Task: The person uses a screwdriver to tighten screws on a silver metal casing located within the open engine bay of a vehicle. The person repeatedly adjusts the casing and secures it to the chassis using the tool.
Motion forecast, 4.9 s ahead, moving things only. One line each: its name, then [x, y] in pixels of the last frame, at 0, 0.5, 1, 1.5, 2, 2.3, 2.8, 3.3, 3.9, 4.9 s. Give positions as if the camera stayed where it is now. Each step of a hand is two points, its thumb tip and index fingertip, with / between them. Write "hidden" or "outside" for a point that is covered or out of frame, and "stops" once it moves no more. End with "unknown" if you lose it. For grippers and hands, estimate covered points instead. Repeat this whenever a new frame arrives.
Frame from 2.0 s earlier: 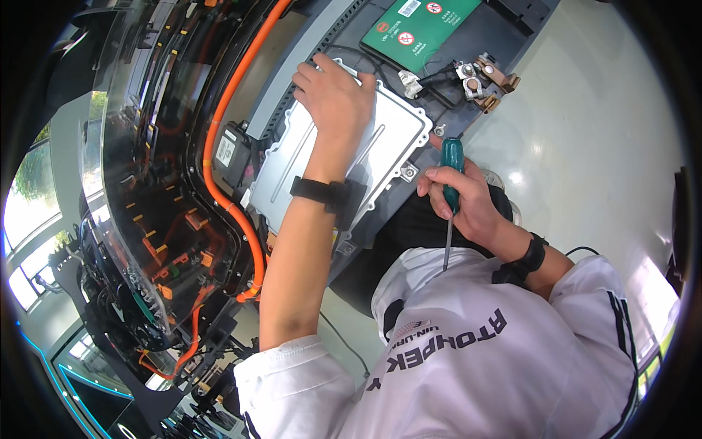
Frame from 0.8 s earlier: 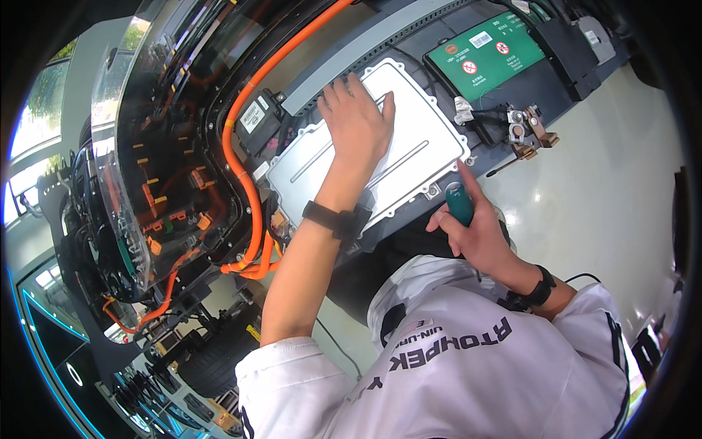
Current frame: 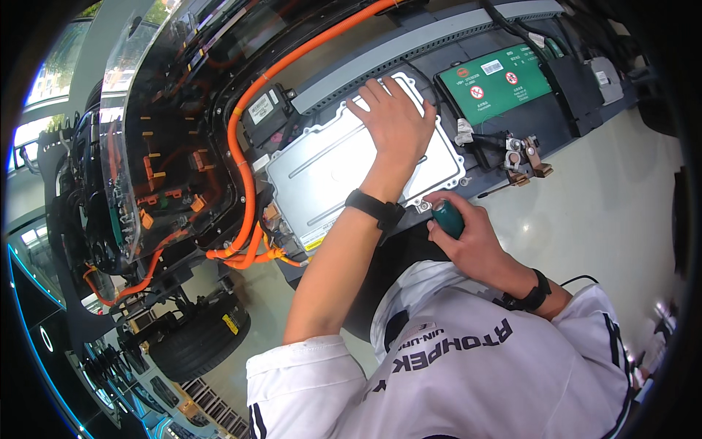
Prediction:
green-handled screwdriver: [449, 221] [457, 207] [492, 236] [491, 261] [485, 251] [486, 248] [484, 244] [482, 224] [303, 230] [327, 228]
left hand: [427, 104]/[386, 84] [425, 106]/[390, 86] [419, 203]/[436, 151] [411, 193]/[459, 152] [408, 195]/[456, 159] [407, 197]/[456, 159] [405, 201]/[456, 162] [415, 206]/[415, 137] [382, 213]/[366, 183] [355, 215]/[332, 177]
right hand: [434, 225]/[429, 202] [443, 213]/[442, 183] [473, 236]/[467, 217] [469, 258]/[468, 242] [465, 252]/[465, 235] [466, 251]/[466, 234] [463, 250]/[462, 233] [455, 233]/[458, 216] [301, 207]/[320, 197] [404, 199]/[365, 168]

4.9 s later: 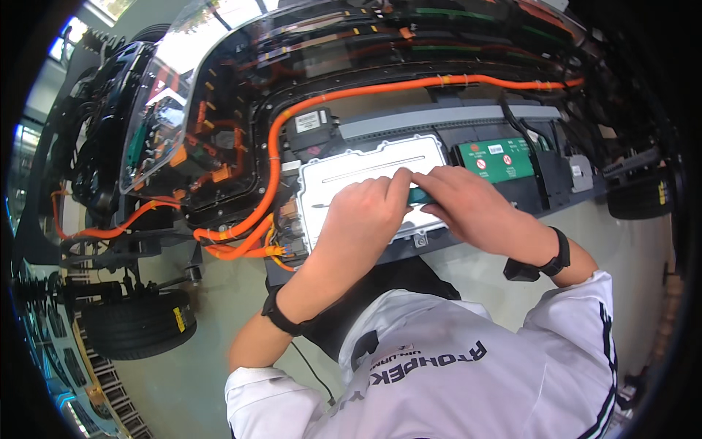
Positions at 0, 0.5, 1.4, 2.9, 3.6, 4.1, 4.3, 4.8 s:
green-handled screwdriver: [408, 198] [501, 124] [458, 114] [466, 114] stops
left hand: [402, 211]/[404, 175] [399, 255]/[400, 233] [373, 295]/[368, 279] [365, 243]/[376, 196] [383, 223]/[376, 175] [431, 170]/[417, 140] [436, 166]/[426, 138] [435, 158]/[428, 137]
right hand: [436, 212]/[420, 180] [513, 140]/[510, 124] [477, 125]/[470, 110] [385, 202]/[364, 156] [414, 185]/[396, 158] [412, 249]/[451, 202] [403, 243]/[444, 196] [406, 236]/[433, 190]

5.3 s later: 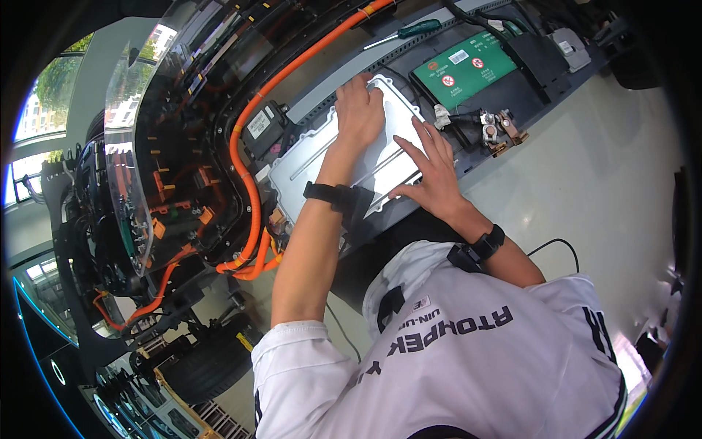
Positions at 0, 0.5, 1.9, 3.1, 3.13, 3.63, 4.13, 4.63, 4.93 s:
left hand: [374, 89]/[369, 80] [378, 92]/[370, 81] [384, 82]/[373, 77] [417, 172]/[427, 126] [416, 172]/[427, 127] [415, 172]/[424, 130] [403, 204]/[386, 148] [372, 211]/[357, 160] [375, 207]/[364, 164]
right hand: [395, 194]/[395, 138] [395, 194]/[397, 139] [395, 193]/[406, 138] [421, 239]/[417, 234] [421, 239]/[417, 233] [424, 222]/[420, 216] [435, 179]/[414, 142] [400, 161]/[334, 125] [372, 161]/[330, 121]

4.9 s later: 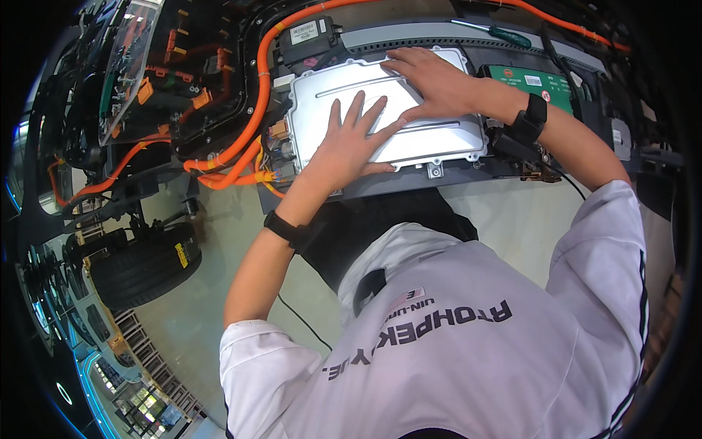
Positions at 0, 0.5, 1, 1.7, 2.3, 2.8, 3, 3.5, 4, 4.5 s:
left hand: [388, 167]/[401, 120] [387, 164]/[401, 126] [386, 165]/[405, 130] [456, 157]/[464, 115] [463, 154]/[480, 137] [463, 154]/[477, 139] [463, 152]/[479, 140] [461, 155]/[478, 142] [463, 157]/[479, 141] [471, 156]/[481, 142]
right hand: [406, 121]/[387, 63] [400, 95]/[384, 60] [408, 95]/[380, 59] [438, 75]/[416, 52] [435, 68]/[414, 53] [434, 68]/[418, 53] [434, 65]/[418, 52] [434, 66]/[417, 48] stops

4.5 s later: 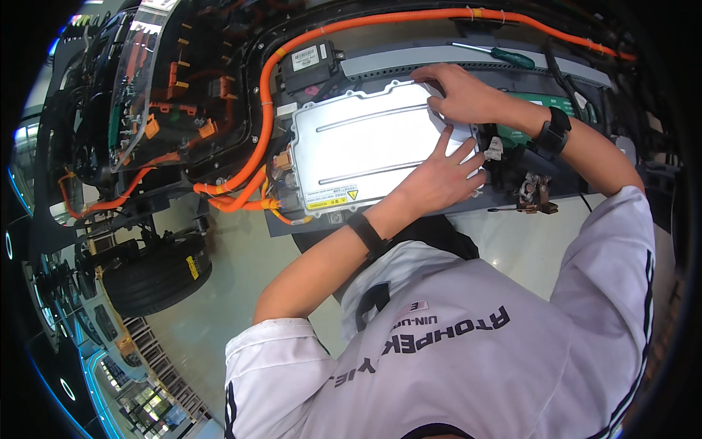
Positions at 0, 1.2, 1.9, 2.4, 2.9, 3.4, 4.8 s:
green-handled screwdriver: [496, 53] [496, 53] [493, 52] [503, 44] [582, 254] hidden hidden
left hand: [468, 188]/[479, 174] [466, 186]/[474, 175] [472, 195]/[474, 168] [364, 268]/[355, 250] [360, 262]/[365, 260] [190, 144]/[188, 151] unknown
right hand: [434, 97]/[417, 74] [434, 92]/[417, 76] [505, 60]/[499, 40] [506, 51]/[499, 34] [572, 294]/[584, 266] unknown

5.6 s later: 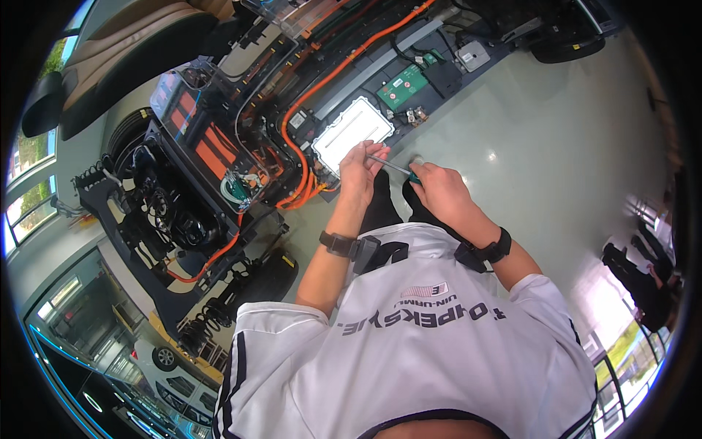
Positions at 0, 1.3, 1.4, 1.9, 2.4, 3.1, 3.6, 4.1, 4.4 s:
green-handled screwdriver: [406, 172] [402, 158] [403, 159] [401, 163] [398, 163] [401, 167] [398, 163] [401, 156] [400, 155]
left hand: [359, 145]/[371, 144] [389, 145]/[394, 145] [388, 146]/[393, 146] [385, 152]/[392, 152] [384, 151]/[392, 151] [385, 156]/[389, 158] [388, 147]/[392, 150] stops
right hand: [414, 189]/[413, 173] [400, 161]/[404, 168] [401, 160]/[404, 167] [401, 166]/[404, 173] [397, 166]/[397, 174] [400, 171]/[404, 177] [397, 170]/[402, 164] [400, 161]/[404, 158] [399, 161]/[404, 157]

